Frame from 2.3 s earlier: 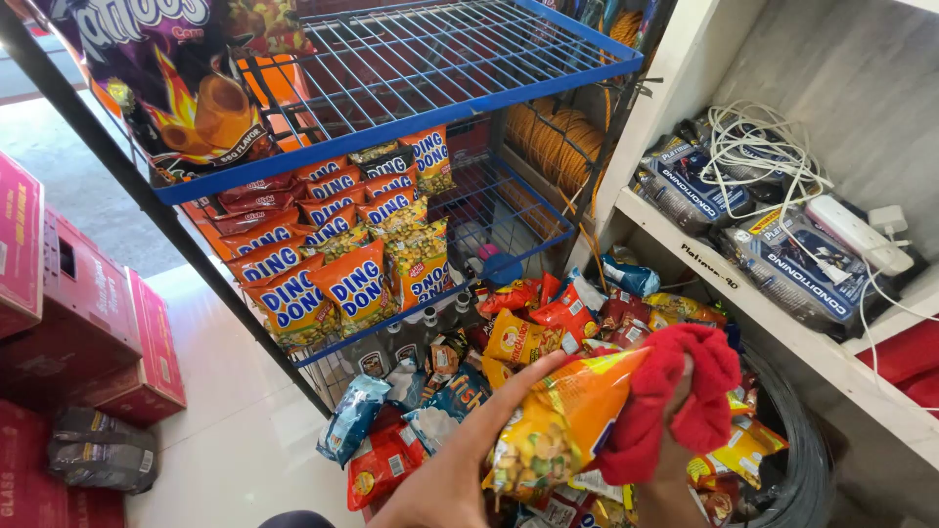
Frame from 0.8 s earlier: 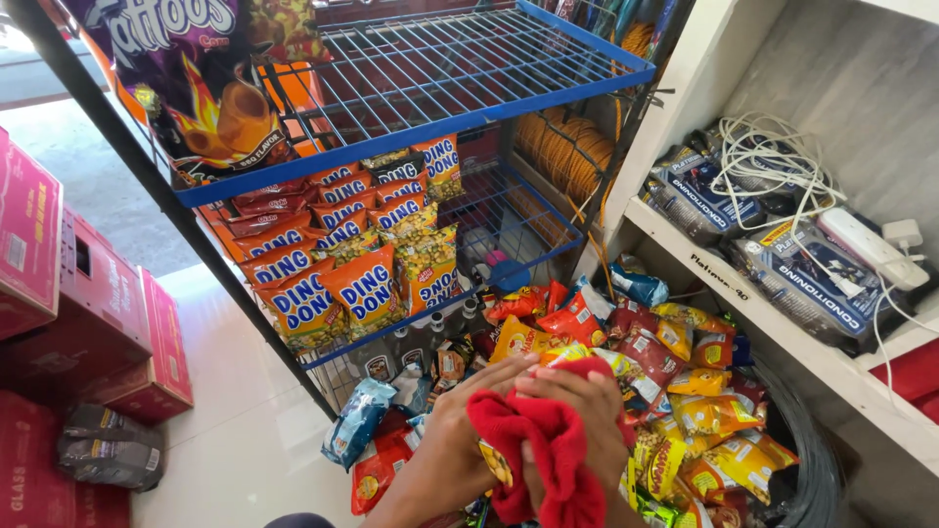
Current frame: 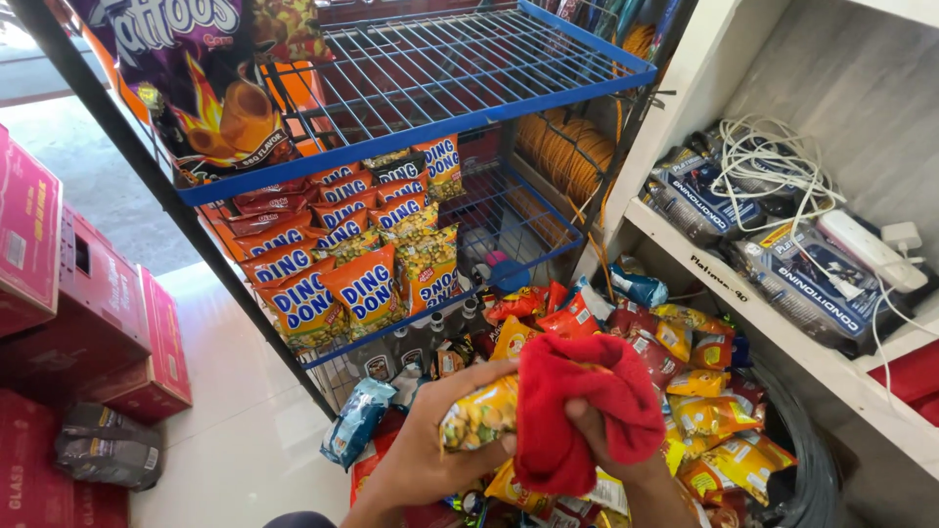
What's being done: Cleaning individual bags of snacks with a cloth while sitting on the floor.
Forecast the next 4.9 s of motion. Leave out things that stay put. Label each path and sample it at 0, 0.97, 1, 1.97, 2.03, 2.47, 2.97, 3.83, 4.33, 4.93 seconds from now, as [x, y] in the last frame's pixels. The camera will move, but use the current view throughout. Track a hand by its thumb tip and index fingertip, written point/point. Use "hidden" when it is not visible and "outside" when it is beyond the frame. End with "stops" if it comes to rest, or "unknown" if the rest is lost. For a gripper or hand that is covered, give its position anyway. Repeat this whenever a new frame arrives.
yellow and orange snack bag: [491, 409] [451, 342] [447, 342] [457, 365] [468, 368] [543, 464] [474, 373] [439, 386] [520, 466] [481, 407]
red cloth: [581, 405] [478, 456] [475, 454] [475, 456] [481, 458] [613, 425] [493, 444] [485, 447] [607, 434] [542, 432]
left hand: [516, 445]/[518, 367] [426, 344]/[404, 297] [422, 343]/[398, 299] [418, 366]/[441, 333] [434, 372]/[454, 336] [552, 443]/[557, 410] [435, 356]/[456, 334] [398, 381]/[416, 341] [527, 479]/[539, 445] [471, 411]/[489, 364]
right hand: [564, 410]/[562, 372] [483, 451]/[460, 421] [483, 451]/[460, 421] [474, 480]/[465, 453] [488, 462]/[481, 437] [588, 422]/[565, 366] [484, 466]/[466, 465] [486, 431]/[499, 430] [595, 465]/[563, 393] [522, 505]/[535, 456]

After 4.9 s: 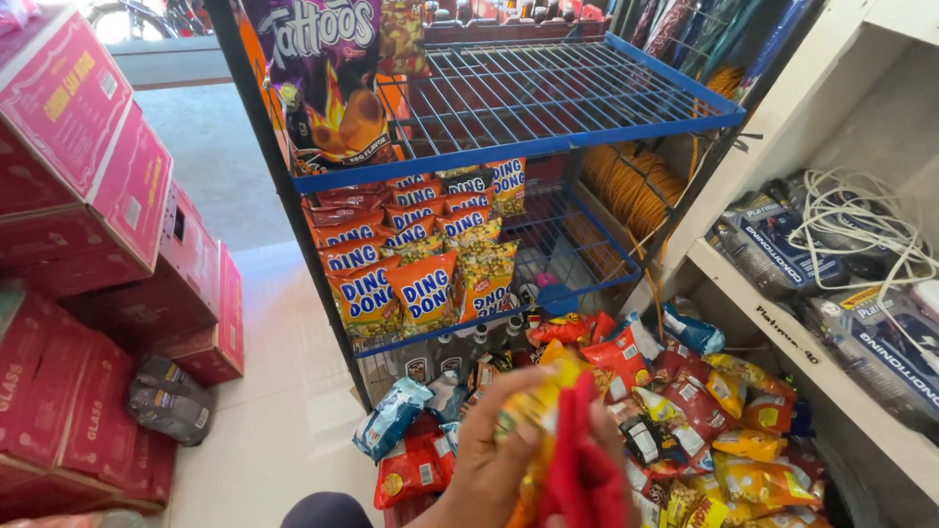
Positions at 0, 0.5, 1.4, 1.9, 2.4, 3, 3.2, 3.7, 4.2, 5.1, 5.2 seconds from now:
yellow and orange snack bag: [537, 425] [541, 442] [589, 485] [603, 473] [495, 392] [562, 428] [550, 413] [481, 399] [502, 387] [509, 380] [509, 383]
red cloth: [578, 462] [583, 474] [676, 485] [741, 474] [520, 478] [598, 486] [582, 479] [628, 442] [511, 477] [519, 475] [520, 475]
left hand: [528, 428]/[548, 385] [544, 452]/[559, 413] [616, 520]/[610, 425] [609, 506]/[613, 457] [460, 394]/[470, 350] [559, 444]/[564, 400] [545, 430]/[548, 383] [469, 394]/[461, 342] [474, 406]/[478, 349] [479, 362]/[499, 346] [473, 361]/[496, 341]
right hand: outside/[569, 486] [574, 471]/[591, 443] [668, 510]/[649, 463] [792, 489]/[726, 443] [541, 477]/[541, 436] [630, 446]/[614, 406] [611, 450]/[598, 410] [618, 443]/[635, 414] [519, 477]/[541, 443] unknown

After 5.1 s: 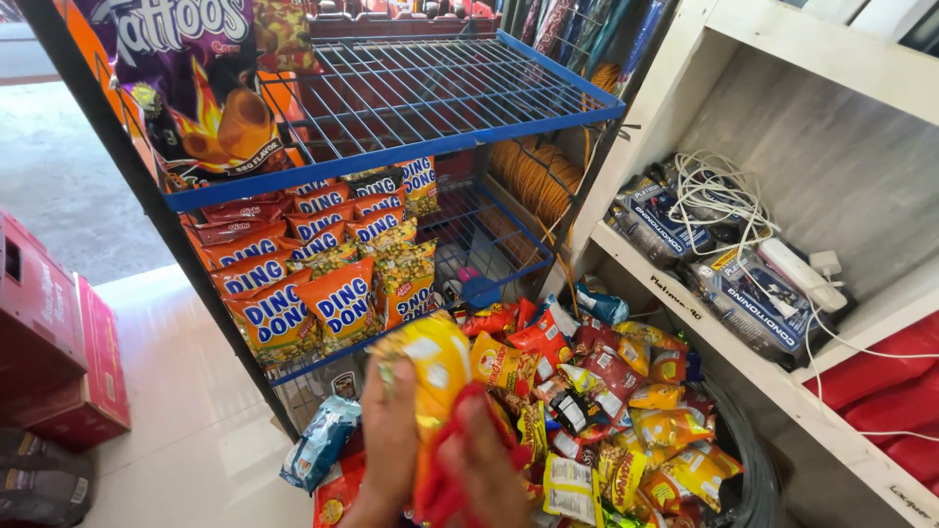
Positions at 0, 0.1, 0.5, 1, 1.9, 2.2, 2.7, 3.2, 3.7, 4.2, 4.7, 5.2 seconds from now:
yellow and orange snack bag: [434, 374] [434, 377] [476, 456] [467, 386] [457, 397] [481, 471] [438, 390] [487, 456] [518, 467] [525, 450] [521, 434] [504, 433]
red cloth: [456, 464] [456, 463] [534, 433] [472, 463] [464, 468] [553, 470] [467, 455] [550, 443] [583, 452] [592, 445] [578, 422] [581, 468]
left hand: [402, 362]/[420, 342] [395, 362]/[416, 338] [487, 409]/[502, 390] [432, 365]/[456, 356] [416, 379]/[444, 361] [479, 433]/[496, 426] [412, 381]/[432, 356] [481, 430]/[498, 396] [530, 454]/[514, 383] [551, 502]/[544, 421] [543, 483]/[524, 395] [527, 471]/[496, 396]

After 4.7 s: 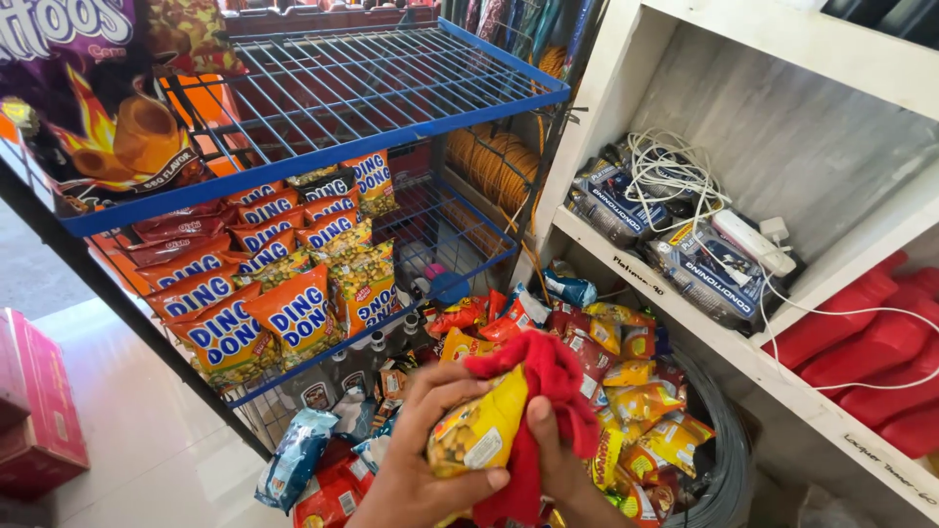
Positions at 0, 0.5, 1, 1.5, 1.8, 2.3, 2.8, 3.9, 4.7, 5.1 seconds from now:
yellow and orange snack bag: [481, 428] [466, 429] [428, 412] [460, 433] [424, 406] [446, 416] [452, 412] [431, 412] [434, 434] [451, 402]
red cloth: [540, 411] [545, 455] [559, 423] [546, 462] [579, 397] [519, 446] [516, 432] [478, 456] [494, 425] [493, 465]
left hand: [506, 475]/[482, 389] [489, 464]/[458, 392] [431, 416]/[401, 374] [471, 458]/[449, 402] [425, 399]/[399, 372] [463, 418]/[436, 385] [452, 406]/[423, 380] [430, 414]/[411, 391] [409, 406]/[386, 367] [414, 431]/[413, 389]
right hand: [543, 413]/[524, 353] [542, 453]/[527, 401] [629, 451]/[611, 334] [517, 466]/[523, 399] [589, 428]/[583, 333] [486, 442]/[502, 393] [544, 441]/[512, 357] [472, 464]/[456, 381] [527, 422]/[465, 348] [491, 450]/[468, 356]

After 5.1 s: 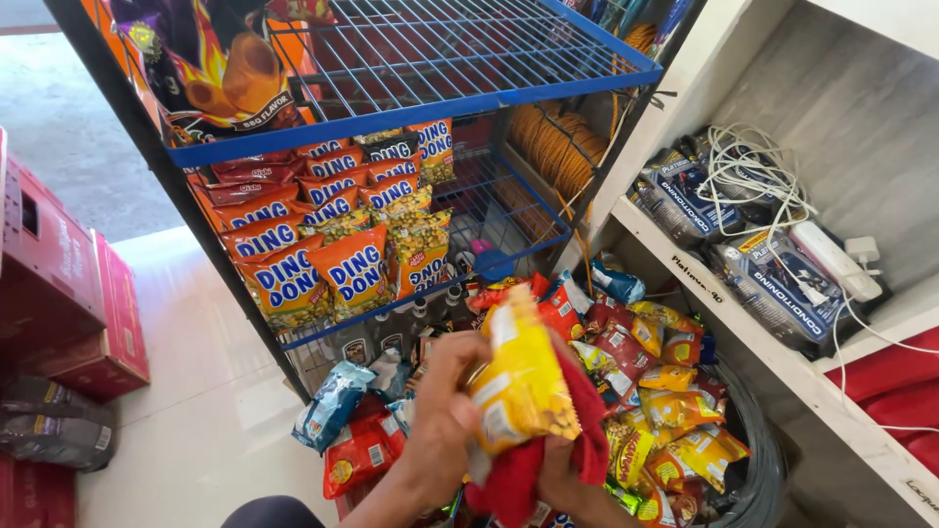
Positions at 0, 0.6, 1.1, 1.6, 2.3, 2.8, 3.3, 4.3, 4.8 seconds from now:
yellow and orange snack bag: [521, 378] [505, 352] [523, 390] [479, 394] [469, 387] [501, 393] [476, 393] [518, 399] [449, 386]
red cloth: [558, 447] [639, 401] [581, 423] [538, 450] [522, 439] [559, 443] [539, 443] [586, 441] [517, 439]
left hand: [484, 402]/[481, 360] [504, 383]/[492, 333] [518, 430]/[507, 368] [497, 424]/[472, 357] [475, 402]/[459, 355] [512, 409]/[505, 380] [482, 409]/[474, 360] [520, 414]/[517, 379] [448, 398]/[438, 345]
right hand: [562, 433]/[538, 336] [648, 396]/[675, 363] [570, 430]/[572, 333] [519, 453]/[547, 362] [486, 427]/[505, 361] [534, 441]/[537, 357] [517, 453]/[534, 366] [583, 439]/[576, 354] [485, 439]/[532, 350]

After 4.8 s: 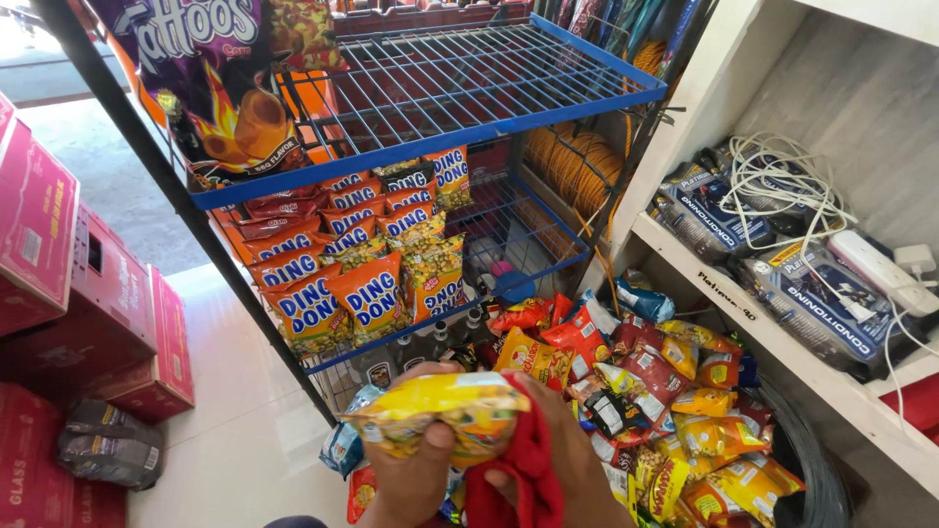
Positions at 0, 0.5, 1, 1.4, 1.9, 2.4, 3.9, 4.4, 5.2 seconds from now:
yellow and orange snack bag: [446, 415] [497, 417] [511, 427] [428, 382] [504, 410] [492, 410] [489, 406] [505, 408] [529, 439]
red cloth: [516, 469] [556, 473] [581, 469] [538, 425] [565, 456] [566, 447] [569, 433] [561, 440] [605, 445]
left hand: [441, 428]/[438, 373] [505, 433]/[508, 402] [528, 457]/[511, 390] [443, 394]/[424, 350] [519, 437]/[514, 400] [502, 431]/[493, 379] [498, 442]/[479, 375] [515, 430]/[508, 382] [533, 469]/[538, 401]
right hand: [486, 469]/[531, 378] [534, 462]/[545, 380] [562, 470]/[579, 390] [519, 429]/[535, 364] [533, 452]/[564, 362] [549, 438]/[557, 368] [542, 440]/[570, 365] [517, 450]/[559, 405] [583, 419]/[605, 400]

